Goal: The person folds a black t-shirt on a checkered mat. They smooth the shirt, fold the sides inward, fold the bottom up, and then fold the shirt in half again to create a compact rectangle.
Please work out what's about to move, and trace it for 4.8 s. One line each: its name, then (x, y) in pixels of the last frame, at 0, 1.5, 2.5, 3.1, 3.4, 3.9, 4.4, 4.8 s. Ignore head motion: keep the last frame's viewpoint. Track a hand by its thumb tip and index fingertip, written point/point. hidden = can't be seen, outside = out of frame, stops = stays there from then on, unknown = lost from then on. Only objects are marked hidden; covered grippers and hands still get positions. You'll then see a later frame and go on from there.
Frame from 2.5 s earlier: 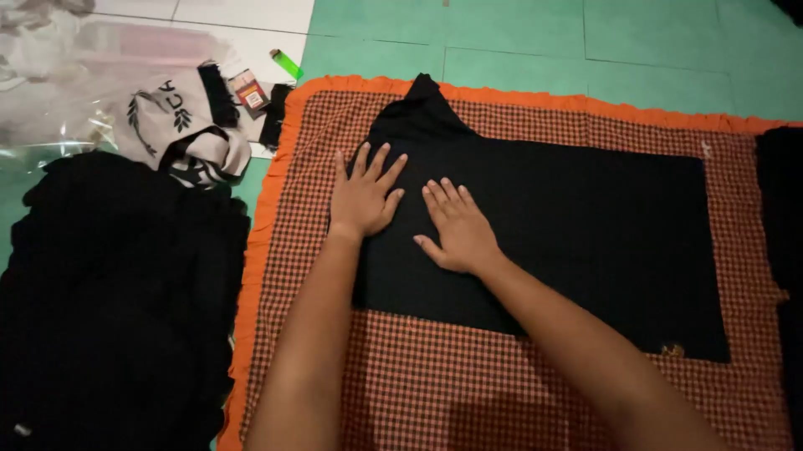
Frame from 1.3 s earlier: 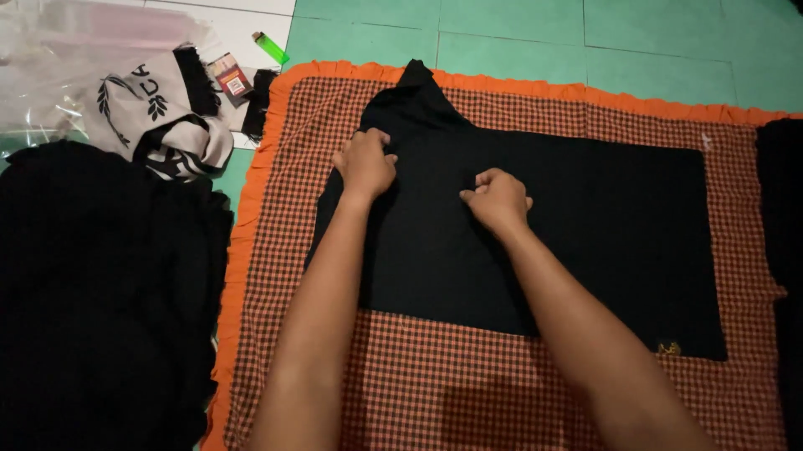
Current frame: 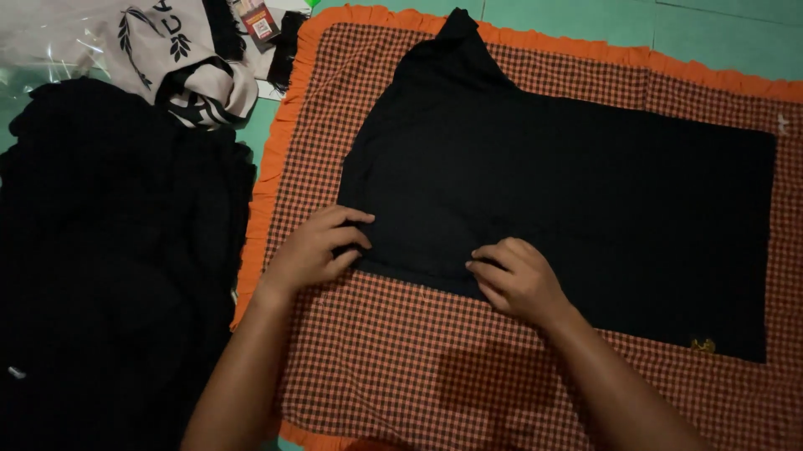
left hand: (355, 249)/(365, 246) (432, 251)/(400, 178) (421, 244)/(399, 178) (590, 302)/(591, 236) (579, 302)/(586, 250) (575, 309)/(566, 239) (498, 120)/(517, 100) (502, 95)/(498, 79)
right hand: (474, 271)/(471, 267) (420, 268)/(478, 200) (660, 298)/(708, 249) (641, 310)/(667, 263) (675, 314)/(718, 265) (666, 319)/(717, 270) (719, 175)/(739, 136) (720, 148)/(727, 136)

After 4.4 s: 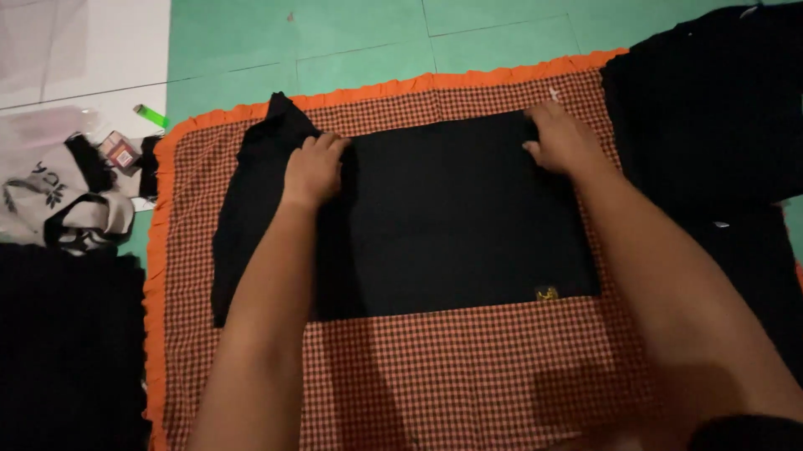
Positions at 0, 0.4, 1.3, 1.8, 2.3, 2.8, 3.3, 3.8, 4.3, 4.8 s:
black t-shirt with small yellow label: (408, 219) (417, 218) (399, 254) (403, 259) stops
left hand: (337, 164)/(347, 143) (338, 142)/(331, 131) (271, 248)/(271, 254) (271, 286)/(275, 282) (296, 295)/(294, 275) (342, 268)/(344, 261) (340, 261)/(344, 257) (341, 262)/(341, 258) (410, 251)/(400, 214) (429, 260)/(394, 213)
right hand: (529, 148)/(530, 113) (529, 125)/(532, 113) (567, 210)/(567, 201) (565, 234)/(563, 228) (564, 248)/(567, 238) (564, 246)/(567, 236) (565, 250)/(571, 242) (559, 254)/(564, 245) (475, 241)/(480, 201) (524, 237)/(580, 189)

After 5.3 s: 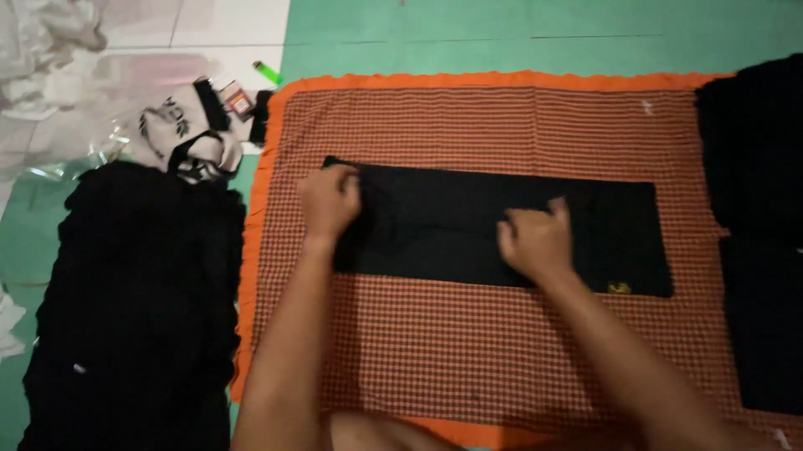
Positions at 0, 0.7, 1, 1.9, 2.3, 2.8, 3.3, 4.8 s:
black t-shirt with small yellow label: (489, 228) (465, 227) (454, 226) (449, 226) (449, 227) (440, 226) (454, 227) (473, 234)
left hand: (354, 178)/(357, 173) (330, 195)/(326, 174) (326, 195)/(323, 177) (292, 186)/(298, 172) (317, 195)/(318, 181) (319, 192)/(318, 178) (318, 191)/(318, 176) (347, 255)/(323, 273)
right hand: (502, 227)/(507, 214) (369, 221)/(373, 208) (352, 255)/(352, 246) (349, 288)/(339, 278) (365, 278)/(350, 270) (348, 277)/(345, 280) (355, 293)/(354, 283) (372, 304)/(364, 289)

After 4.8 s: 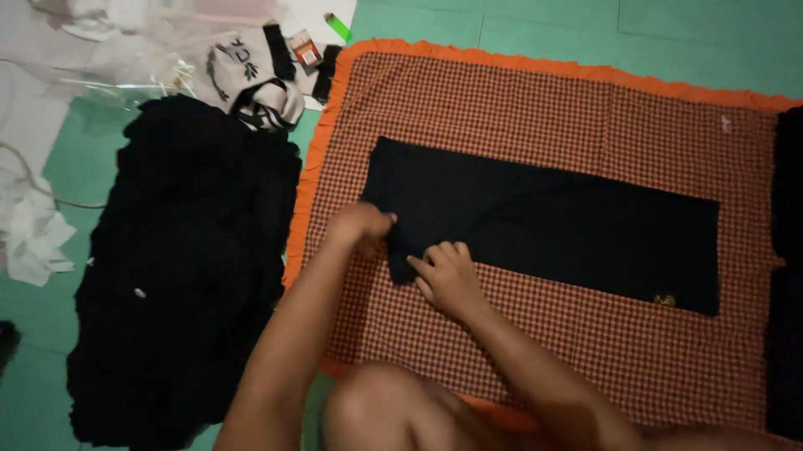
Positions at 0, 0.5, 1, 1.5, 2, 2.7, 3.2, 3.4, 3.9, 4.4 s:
left hand: (406, 225)/(375, 240) (393, 258)/(386, 261) (385, 257)/(378, 244) (397, 258)/(388, 245) (394, 254)/(387, 243) (403, 259)/(395, 239) (495, 226)/(499, 212) (497, 220)/(506, 212) (503, 219)/(504, 215) (509, 225)/(512, 221)
right hand: (417, 277)/(412, 261) (440, 274)/(445, 256) (451, 259)/(453, 249) (461, 257)/(456, 247) (454, 261)/(460, 244) (550, 280)/(556, 276) (683, 276)/(684, 253) (683, 271)/(680, 253) (703, 263)/(699, 255) (698, 267)/(698, 256)

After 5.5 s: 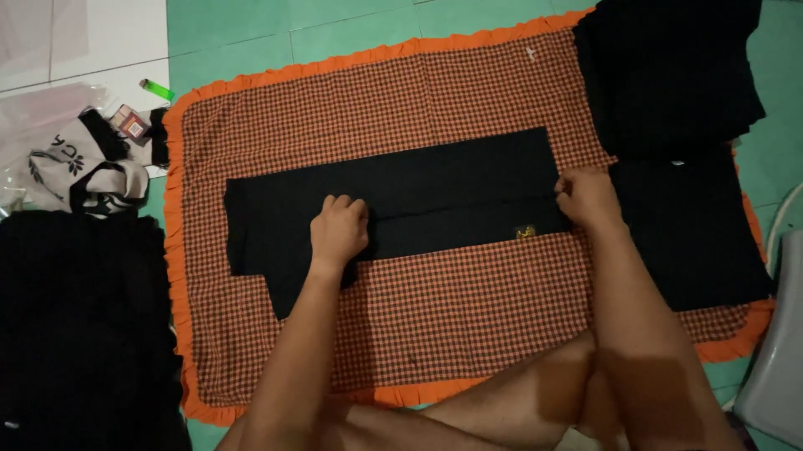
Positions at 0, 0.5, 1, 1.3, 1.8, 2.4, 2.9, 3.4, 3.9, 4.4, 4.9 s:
left hand: (363, 222)/(361, 220) (365, 223)/(360, 221) (400, 214)/(382, 174) (401, 219)/(382, 184) (400, 221)/(382, 186) (391, 209)/(369, 175) (278, 193)/(256, 176) (374, 186)/(355, 156) (404, 202)/(377, 165) stops
right hand: (563, 191)/(560, 187) (560, 195)/(560, 190) (457, 201)/(463, 154) (414, 200)/(428, 156) (482, 180)/(507, 136) (480, 185)/(511, 138) (480, 183)/(510, 135) (443, 174)/(458, 129) (442, 188)/(457, 144) (467, 171)/(491, 127) (516, 143)/(537, 109)

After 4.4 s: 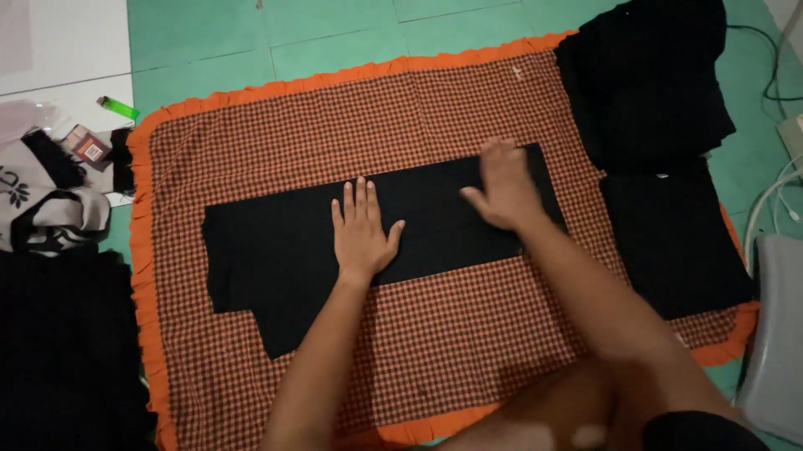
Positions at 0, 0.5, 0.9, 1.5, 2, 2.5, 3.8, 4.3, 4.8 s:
left hand: (404, 223)/(370, 185) (405, 223)/(370, 185) (404, 226)/(372, 188) (502, 206)/(482, 165) (503, 210)/(480, 166) (446, 218)/(412, 177) (314, 244)/(260, 197) (316, 247)/(259, 195) (313, 240)/(262, 195)
right hand: (462, 189)/(484, 144) (506, 159)/(525, 126) (497, 193)/(525, 138) (515, 185)/(542, 141) (495, 194)/(508, 153) (496, 199)/(518, 151) (381, 248)/(384, 191) (364, 262)/(354, 221) (431, 251)/(417, 226)

